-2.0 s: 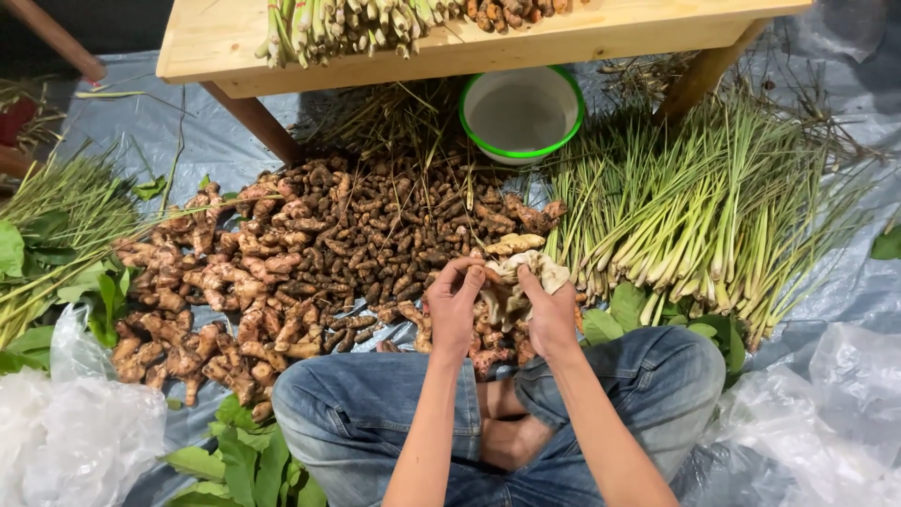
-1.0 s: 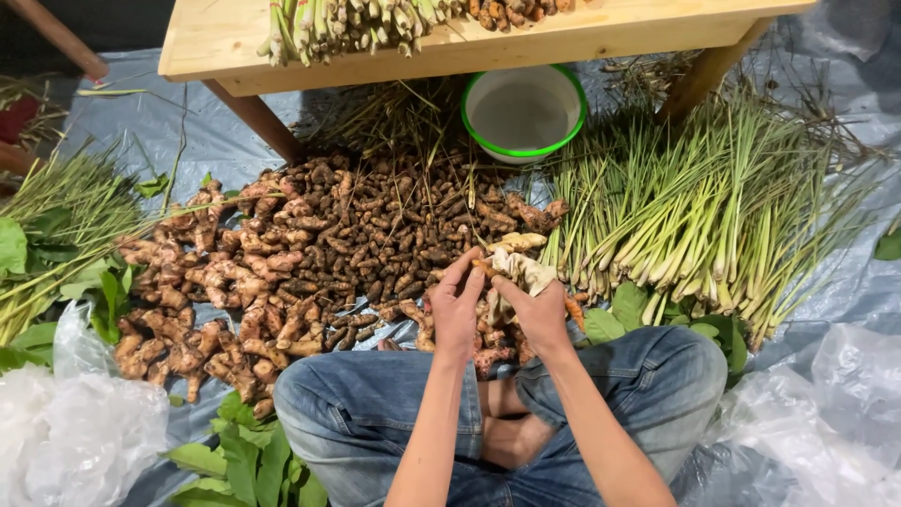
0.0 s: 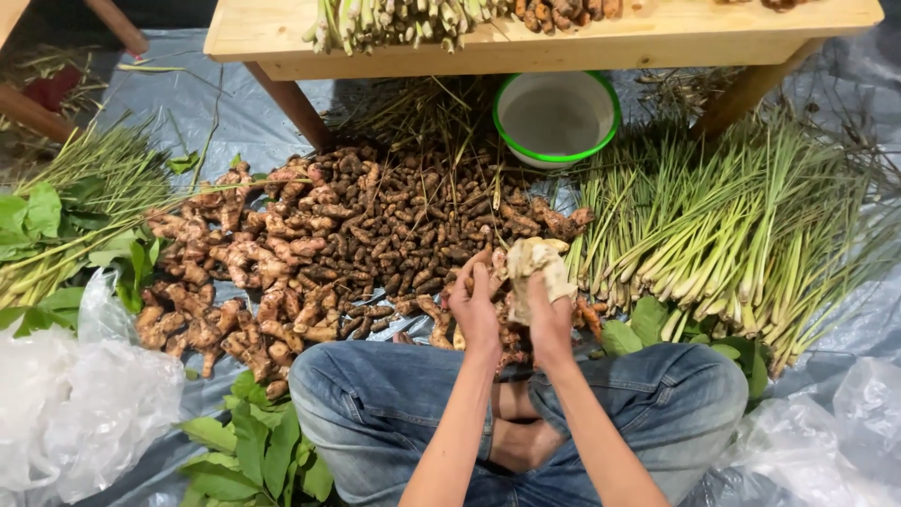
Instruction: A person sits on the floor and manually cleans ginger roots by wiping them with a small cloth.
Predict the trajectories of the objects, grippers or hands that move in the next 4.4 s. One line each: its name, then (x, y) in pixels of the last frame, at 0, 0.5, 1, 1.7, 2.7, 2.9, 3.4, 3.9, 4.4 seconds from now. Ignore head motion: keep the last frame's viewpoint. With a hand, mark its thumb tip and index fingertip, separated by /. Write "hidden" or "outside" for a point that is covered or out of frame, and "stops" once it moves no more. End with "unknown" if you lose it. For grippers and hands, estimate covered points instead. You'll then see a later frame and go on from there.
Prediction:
stained cream cloth: (536, 272) (496, 292) (487, 325) (510, 296) (519, 254) (519, 256) (524, 265) (507, 282) (507, 291)
small orange-brown root: (466, 270) (444, 267) (424, 264) hidden (499, 283) (502, 286) hidden hidden hidden
left hand: (481, 262)/(488, 248) (431, 248)/(434, 240) (431, 250)/(438, 245) (465, 246)/(450, 226) (488, 264)/(498, 248) (484, 262)/(498, 254) (485, 268)/(497, 260) (481, 256)/(481, 235) (481, 254)/(502, 249)
right hand: (536, 276)/(536, 289) (510, 293)/(501, 282) (493, 306)/(484, 319) (515, 295)/(497, 304) (529, 269)/(506, 264) (538, 265)/(513, 255) (557, 254)/(527, 233) (503, 305)/(484, 314) (491, 305)/(468, 326)

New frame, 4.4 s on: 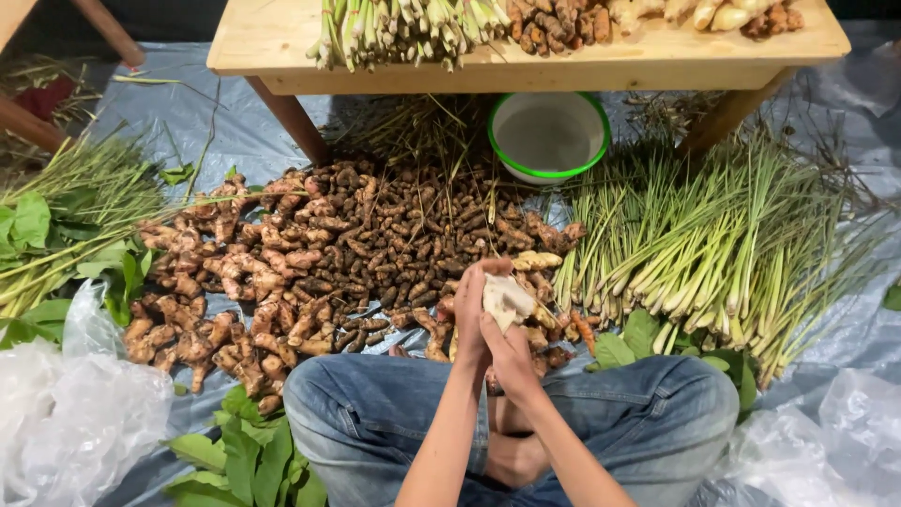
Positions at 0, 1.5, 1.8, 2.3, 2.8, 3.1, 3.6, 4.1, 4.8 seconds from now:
stained cream cloth: (505, 300) (450, 310) (456, 313) (490, 310) (504, 331) (517, 317) (506, 292) (518, 297) (559, 264)
pale yellow ginger root: hidden (530, 300) (547, 282) (567, 294) stops
left hand: (480, 264)/(500, 259) (440, 278)/(448, 277) (439, 274)/(449, 273) (469, 278)/(482, 296) (507, 295)/(515, 296) (484, 278)/(491, 272) (485, 288)/(507, 293) (532, 303)/(526, 282) (574, 297)/(588, 254)
right hand: (489, 313)/(467, 334) (533, 274)/(526, 279) (558, 255)/(544, 257) (512, 289)/(509, 277) (508, 321)/(520, 317) (529, 301)/(527, 306) (495, 334)/(490, 333) (527, 312)/(519, 301) (638, 266)/(563, 232)

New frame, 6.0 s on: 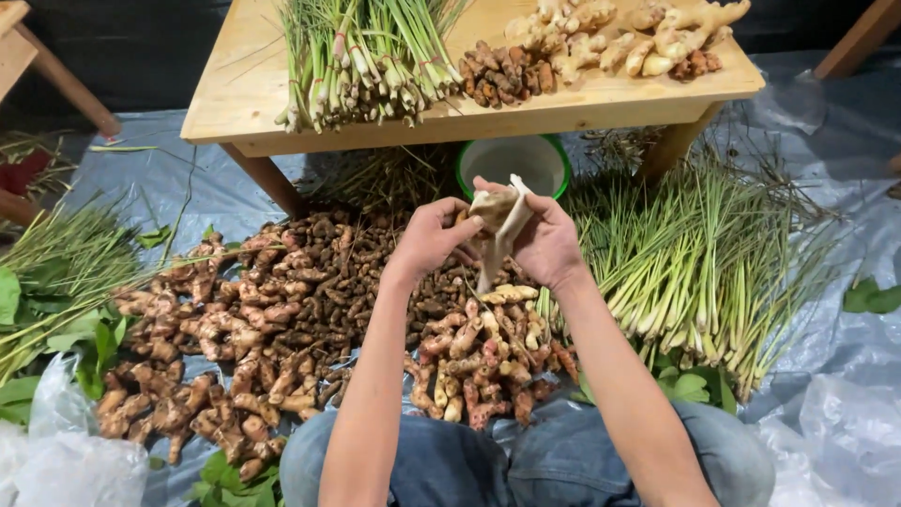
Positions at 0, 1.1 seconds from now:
stained cream cloth: (500, 223) (485, 255)
small orange-brown root: (463, 217) (445, 239)
left hand: (480, 220)/(477, 216) (481, 248)/(474, 233)
right hand: (534, 188)/(489, 179) (524, 217)/(509, 222)

